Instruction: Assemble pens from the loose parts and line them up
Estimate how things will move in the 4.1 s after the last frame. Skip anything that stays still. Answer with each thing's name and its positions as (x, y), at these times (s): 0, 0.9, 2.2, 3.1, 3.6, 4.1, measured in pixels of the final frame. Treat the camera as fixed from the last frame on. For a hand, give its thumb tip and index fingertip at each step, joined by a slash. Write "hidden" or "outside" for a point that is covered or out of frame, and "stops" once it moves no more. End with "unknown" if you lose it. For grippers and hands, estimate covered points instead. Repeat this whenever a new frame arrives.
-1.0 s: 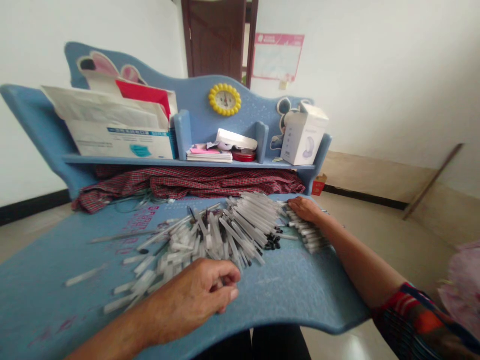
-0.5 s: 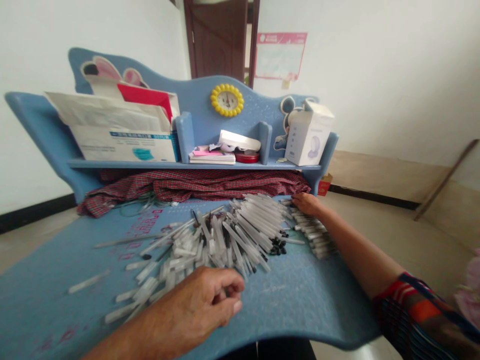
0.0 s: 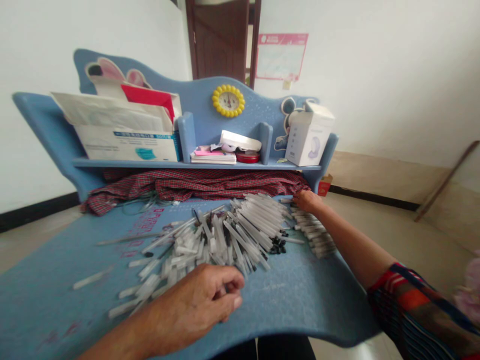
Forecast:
left hand: (240, 300)/(241, 308) (240, 303)/(241, 310) (215, 245)/(217, 246) (211, 249)/(216, 243) (211, 249)/(215, 243) (209, 247)/(214, 238)
right hand: (295, 205)/(296, 200) (297, 202)/(299, 201) (266, 260)/(270, 264) (257, 259)/(260, 262) (250, 271)/(254, 268) (249, 270)/(254, 271)

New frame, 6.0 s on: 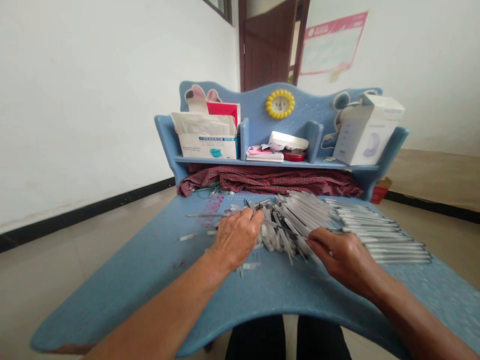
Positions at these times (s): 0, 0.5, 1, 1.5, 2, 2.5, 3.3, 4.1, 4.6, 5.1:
translucent gray pen: hidden (287, 227) (280, 219) (284, 229) (291, 242) (292, 243) (293, 250) (294, 259) (295, 265) (295, 264)
small black pen end plug: hidden hidden (301, 249) (311, 237) (307, 241) (309, 242) (309, 247) (308, 258) stops
left hand: (258, 223)/(258, 221) (288, 237)/(277, 244) (283, 230)/(275, 242) (282, 237)/(279, 242) (287, 249)/(286, 250) (287, 250)/(283, 253) (291, 256)/(281, 265) (292, 266)/(280, 281) (288, 273)/(281, 284) (289, 273)/(282, 281)
right hand: (311, 242)/(310, 249) (317, 231)/(317, 244) (311, 255)/(314, 260) (315, 240)/(308, 242) (313, 244)/(306, 247) (314, 244)/(307, 247) (314, 250)/(308, 255) (311, 264)/(310, 270) (305, 269)/(324, 287) (308, 261)/(322, 280)

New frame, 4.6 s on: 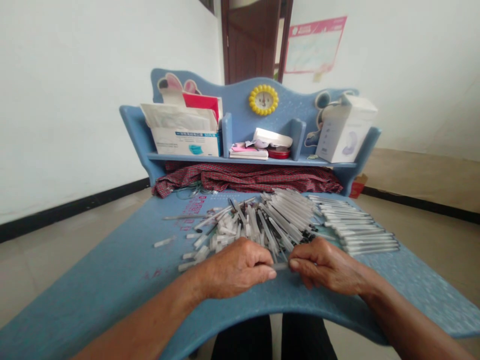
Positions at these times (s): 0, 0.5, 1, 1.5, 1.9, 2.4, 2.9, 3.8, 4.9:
translucent gray pen: (278, 266) (279, 265) (279, 263) (278, 265) (276, 266) (280, 261) (274, 243) (290, 235) (286, 230)
small black pen end plug: (292, 258) (292, 259) (293, 259) hidden hidden hidden (295, 241) hidden hidden
left hand: (271, 276)/(264, 287) (272, 275)/(265, 284) (272, 274)/(267, 283) (273, 278)/(267, 286) (277, 281)/(271, 280) (275, 268)/(275, 269) (271, 251)/(272, 253) (246, 237)/(253, 231) unknown
right hand: (288, 270)/(307, 286) (290, 262)/(304, 279) (290, 265)/(294, 269) (290, 266)/(300, 279) (287, 265)/(304, 281) (287, 255)/(304, 275) (286, 255)/(282, 251) (307, 237)/(310, 248) (304, 233)/(305, 244)

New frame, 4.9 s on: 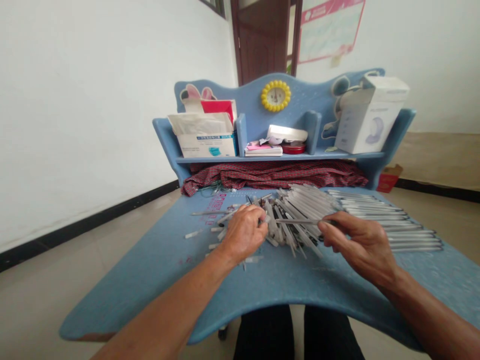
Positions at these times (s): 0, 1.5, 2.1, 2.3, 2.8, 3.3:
translucent gray pen: (301, 222) (302, 222) (300, 222) (301, 222) (297, 226) (292, 229)
right hand: (320, 225)/(321, 236) (323, 235)/(321, 233) (327, 232)/(323, 234) (327, 231)/(330, 247) (318, 237)/(330, 257) (315, 240)/(325, 259)

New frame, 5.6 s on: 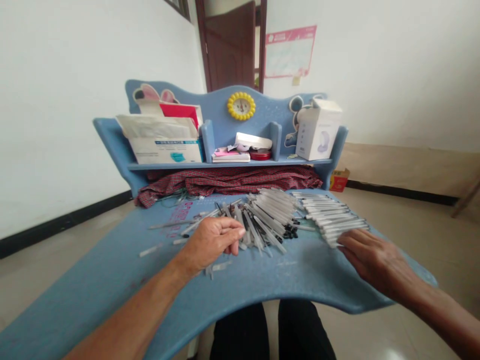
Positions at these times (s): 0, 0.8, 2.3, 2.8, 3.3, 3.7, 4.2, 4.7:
translucent gray pen: hidden hidden (220, 215) (218, 213) (233, 225) (223, 215) (227, 215) (227, 216)
left hand: (246, 232)/(245, 238) (245, 236)/(246, 239) (215, 209)/(214, 215) (225, 215)/(223, 221) (235, 223)/(233, 232) (220, 210)/(222, 219) (222, 210)/(222, 215) (226, 213)/(226, 218)
right hand: (334, 250)/(332, 254) (283, 246)/(289, 255) (289, 259)/(294, 273) (282, 263)/(287, 276) (245, 251)/(261, 255) (242, 260)/(251, 269) (303, 235)/(304, 242) (300, 234)/(303, 238)

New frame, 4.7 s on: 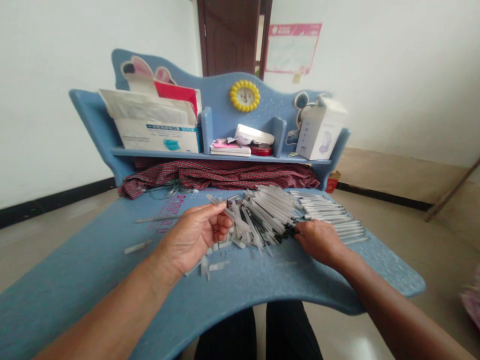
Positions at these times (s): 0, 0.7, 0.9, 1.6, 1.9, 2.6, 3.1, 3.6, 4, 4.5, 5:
translucent gray pen: (229, 212) (231, 218) (231, 220) (232, 220) (232, 220) (234, 221) (235, 221) (234, 221) (237, 222) (240, 225) (260, 242)
small black pen end plug: (295, 231) (258, 241) (257, 239) (256, 238) (256, 236) (259, 240) (259, 239) hidden hidden hidden hidden
left hand: (227, 209)/(228, 214) (229, 212)/(228, 220) (231, 214)/(230, 222) (231, 215)/(230, 223) (231, 214)/(228, 222) (231, 214)/(230, 222) (232, 213)/(231, 222) (233, 214)/(232, 223) (236, 216)/(234, 224) (240, 218)/(239, 226) (212, 275)/(216, 273)
right hand: (300, 233)/(301, 237) (262, 246)/(256, 249) (260, 245)/(255, 248) (259, 243)/(254, 249) (259, 242)/(254, 247) (254, 243)/(256, 244) (257, 243)/(259, 250) (255, 244)/(258, 252) (254, 243)/(259, 252) (258, 243)/(261, 257) (273, 258)/(277, 269)

